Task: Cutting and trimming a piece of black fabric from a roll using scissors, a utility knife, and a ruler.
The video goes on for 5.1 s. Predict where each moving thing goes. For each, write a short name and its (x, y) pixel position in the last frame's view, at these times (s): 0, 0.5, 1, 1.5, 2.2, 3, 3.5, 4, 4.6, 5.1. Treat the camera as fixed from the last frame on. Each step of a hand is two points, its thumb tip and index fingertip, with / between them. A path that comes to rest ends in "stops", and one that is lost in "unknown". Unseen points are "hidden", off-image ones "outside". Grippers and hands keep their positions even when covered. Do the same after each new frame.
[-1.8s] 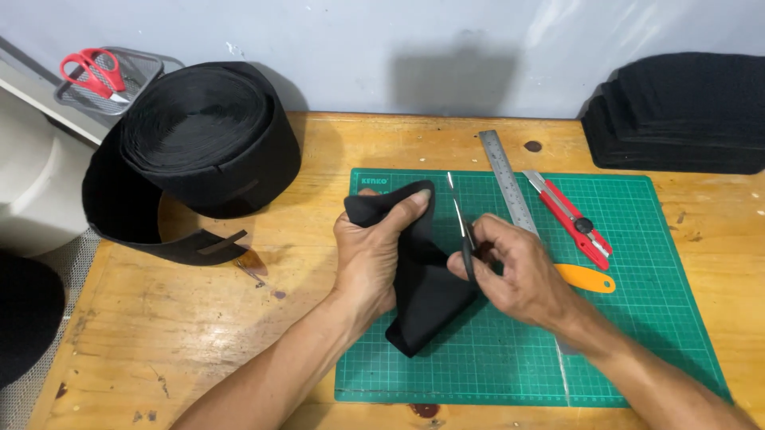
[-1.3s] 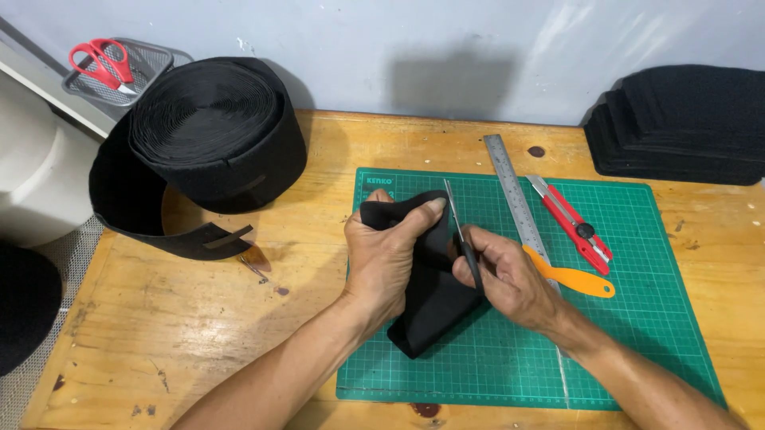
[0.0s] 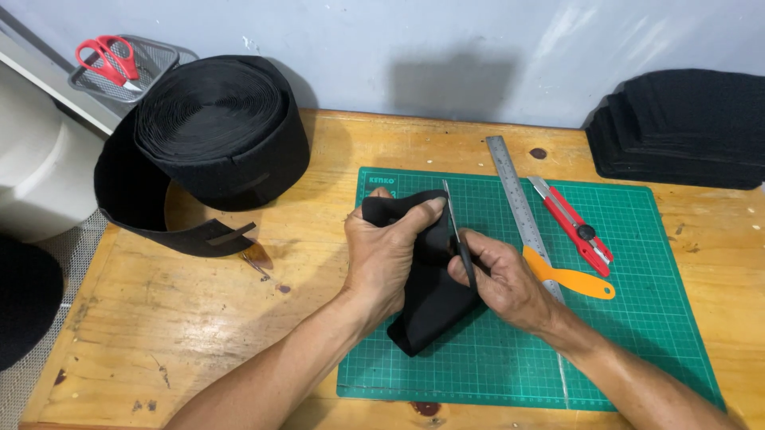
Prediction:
black-handled scissors: (460, 241) (460, 239) (463, 240) (462, 242) (460, 241) (459, 242) (599, 180) (619, 200) (620, 215) (620, 218)
black fabric piece with rounded corners: (428, 275) (427, 272) (427, 273) (428, 275) (428, 274) (428, 276) (424, 272) (424, 259) (407, 252) (426, 285)
left hand: (441, 201)/(409, 220) (441, 200)/(410, 218) (443, 201)/(411, 216) (442, 200)/(414, 213) (441, 201)/(415, 213) (439, 201)/(413, 213) (436, 197)/(405, 209) (429, 208)/(415, 193) (404, 196)/(388, 182) (453, 237)/(432, 217)
right hand: (449, 255)/(453, 274) (448, 256)/(454, 278) (452, 259)/(447, 274) (449, 261)/(446, 275) (448, 256)/(454, 280) (446, 256)/(454, 280) (580, 196)/(612, 202) (611, 219)/(655, 227) (618, 230)/(645, 216) (515, 221)/(506, 202)

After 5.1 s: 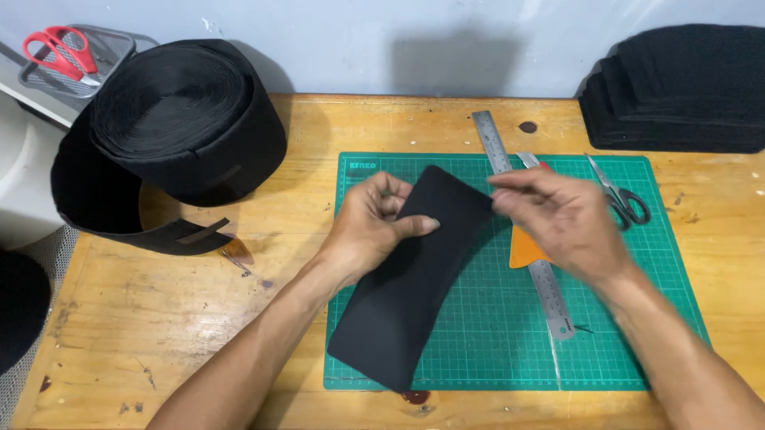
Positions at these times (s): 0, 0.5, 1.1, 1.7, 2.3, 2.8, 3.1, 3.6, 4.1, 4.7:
black fabric piece with rounded corners: (409, 275) (403, 233) (414, 232) (402, 239) (390, 239) (397, 237) (389, 239) (392, 236) (390, 236) (391, 227)
orange plastic scraper: (526, 250) (526, 250) (535, 250) (457, 208) (404, 212) (493, 212) (408, 226) (465, 249) (414, 259) (553, 215)
left hand: (435, 222)/(412, 203) (393, 220)/(384, 209) (383, 274)/(407, 253) (386, 273)/(398, 226) (378, 276)/(371, 230) (379, 280)/(372, 233) (380, 281)/(373, 231) (380, 278)/(372, 233) (382, 279)/(373, 231) (382, 268)/(378, 184)
right hand: (497, 203)/(489, 183) (521, 212)/(520, 214) (547, 268)/(562, 258) (471, 223)/(458, 206) (432, 206)/(439, 228) (534, 210)/(519, 221) (437, 235)/(434, 232) (496, 258)/(509, 276) (428, 273)/(429, 270) (562, 228)/(552, 189)

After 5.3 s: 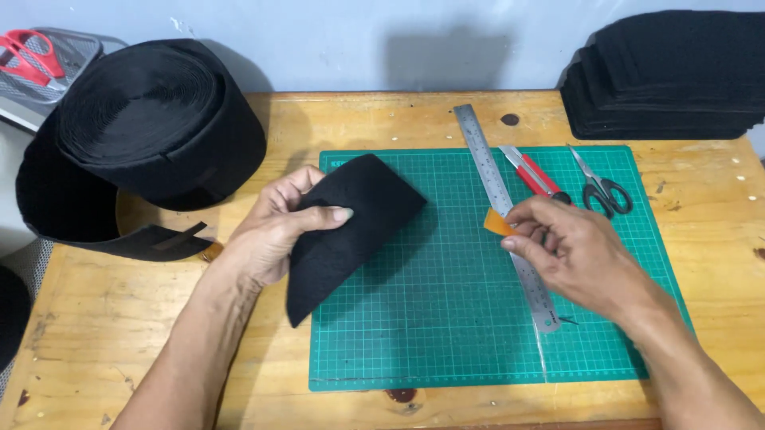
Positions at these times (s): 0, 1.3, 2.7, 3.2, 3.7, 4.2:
black fabric piece with rounded corners: (353, 233) (412, 260) (444, 191) (438, 192) (447, 195) (448, 202)
orange plastic scraper: (502, 226) hidden (520, 249) stops
left hand: (346, 215)/(328, 204) (404, 247)/(418, 218) (307, 185)/(300, 217) (303, 188)/(301, 217) (341, 200)/(342, 187) (340, 192)/(344, 174)
right hand: (507, 245)/(507, 230) (496, 216)/(477, 168) (563, 215)/(557, 214) (555, 212)/(550, 213) (557, 181)/(566, 187) (550, 182)/(558, 191)

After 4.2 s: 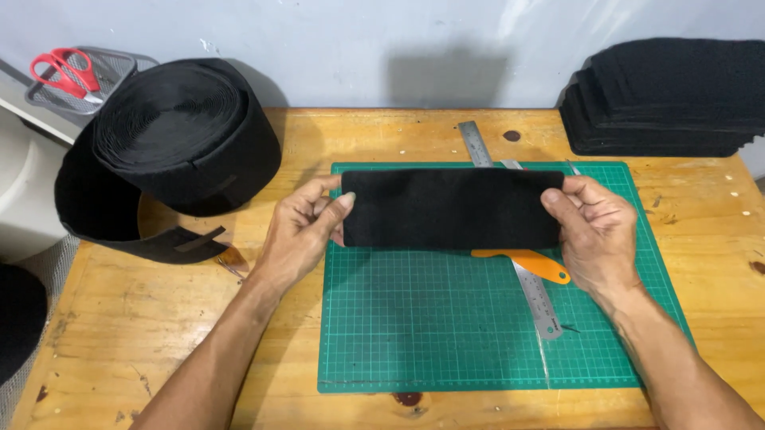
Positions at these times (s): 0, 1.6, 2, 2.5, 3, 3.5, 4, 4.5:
black fabric piece with rounded corners: (452, 209) (610, 126) (742, 49) (714, 62) (668, 72) hidden hidden hidden
black fabric piece with square corners: (129, 245) (129, 245) (129, 245) (129, 245) (129, 245) (129, 245) (211, 262) (301, 243)
small dark tape strip: (201, 239) (201, 239) (201, 239) (201, 239) (201, 239) (235, 236) (268, 233) (301, 231)
left hand: (350, 199)/(354, 182) (495, 134)/(482, 128) (635, 48)/(614, 50) (627, 59)/(617, 69) (507, 115)/(495, 129) (244, 184)/(246, 176) (176, 242)/(171, 254) (298, 207)/(288, 217)
right hand: (549, 192)/(556, 201) (701, 114)/(714, 107) outside outside (698, 84)/(694, 79) (307, 232)/(308, 235) (203, 265)/(211, 265) (296, 250)/(322, 259)

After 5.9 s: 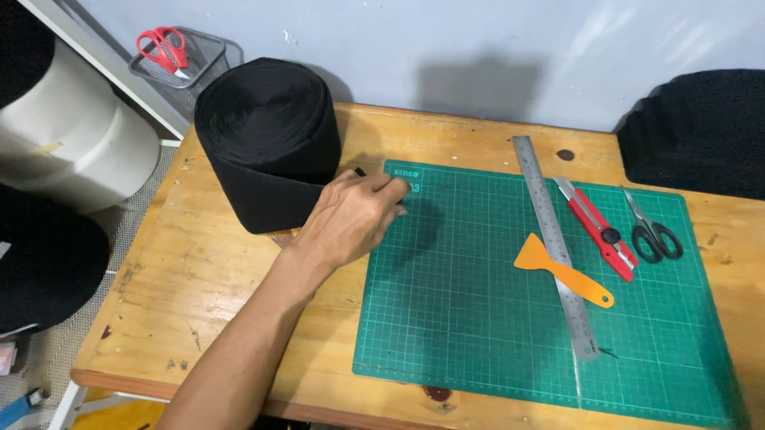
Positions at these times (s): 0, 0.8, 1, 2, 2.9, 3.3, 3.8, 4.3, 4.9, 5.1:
large black fabric roll: (269, 141) (267, 133) (250, 138) (232, 182) (216, 177) stops
black fabric piece with square corners: (293, 205) (333, 242) (350, 264) (463, 304) (452, 259) (447, 258) (450, 255) (447, 252) stops
left hand: (403, 207)/(396, 202) (349, 181)/(350, 180) (342, 169)/(351, 164) (347, 221)/(334, 220) (321, 247)/(333, 234) (319, 238)/(315, 245) (313, 231)/(313, 239) (316, 229)/(310, 230) stops
right hand: (648, 344)/(659, 312) (385, 266)/(385, 256) (428, 302)/(430, 299) (572, 312)/(583, 283) (326, 277)/(321, 266) (319, 276)/(324, 268) (328, 272)/(330, 272) (317, 270)/(315, 265) (319, 271)/(326, 274) (320, 271)/(328, 277)

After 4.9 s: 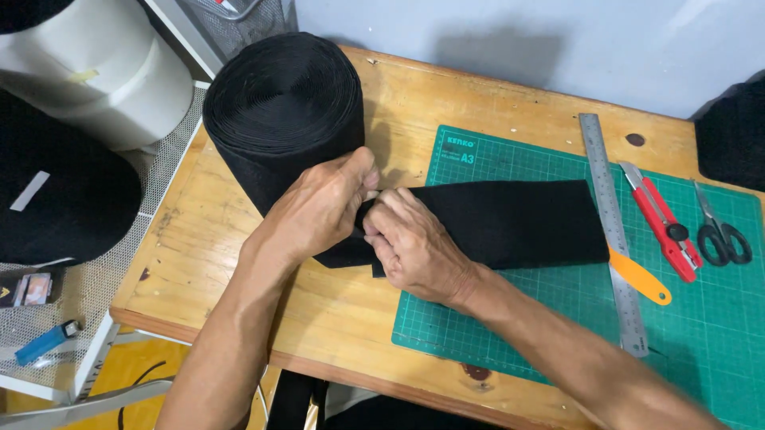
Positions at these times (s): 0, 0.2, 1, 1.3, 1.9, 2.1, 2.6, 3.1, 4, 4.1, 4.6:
orange plastic scraper: (635, 275) (635, 275) (635, 275) (635, 275) (635, 275) (635, 275) (635, 275) (635, 275) (635, 275) (626, 290) (638, 237)
black fabric piece with square corners: (495, 226) (497, 224) (501, 222) (526, 217) (559, 211) (566, 217) (561, 222) (557, 229) (537, 226) (516, 213) (491, 249)
steel ruler: (613, 233) (613, 233) (613, 233) (613, 233) (613, 233) (613, 233) (613, 233) (613, 233) (613, 233) (619, 234) (621, 218)
small dark tape strip: hidden hidden hidden (406, 248) (439, 229) (443, 235) (451, 260) (506, 320) hidden hidden hidden
left hand: (365, 189)/(364, 189) (365, 189)/(366, 192) (417, 203)/(415, 194) (427, 208)/(449, 181) (490, 190)/(500, 165) (485, 194)/(494, 182) (461, 216)/(473, 203) (462, 215)/(475, 205) (461, 188)/(474, 176) (448, 180)/(462, 160) (433, 197)/(450, 178)
right hand: (367, 234)/(375, 237) (369, 234)/(377, 241) (382, 260)/(384, 264) (426, 261)/(419, 256) (500, 241)/(507, 228) (456, 249)/(459, 231) (453, 250)/(448, 261) (513, 311)/(500, 320) (644, 382)/(663, 343) (608, 326)/(627, 293) (625, 271)/(620, 237)

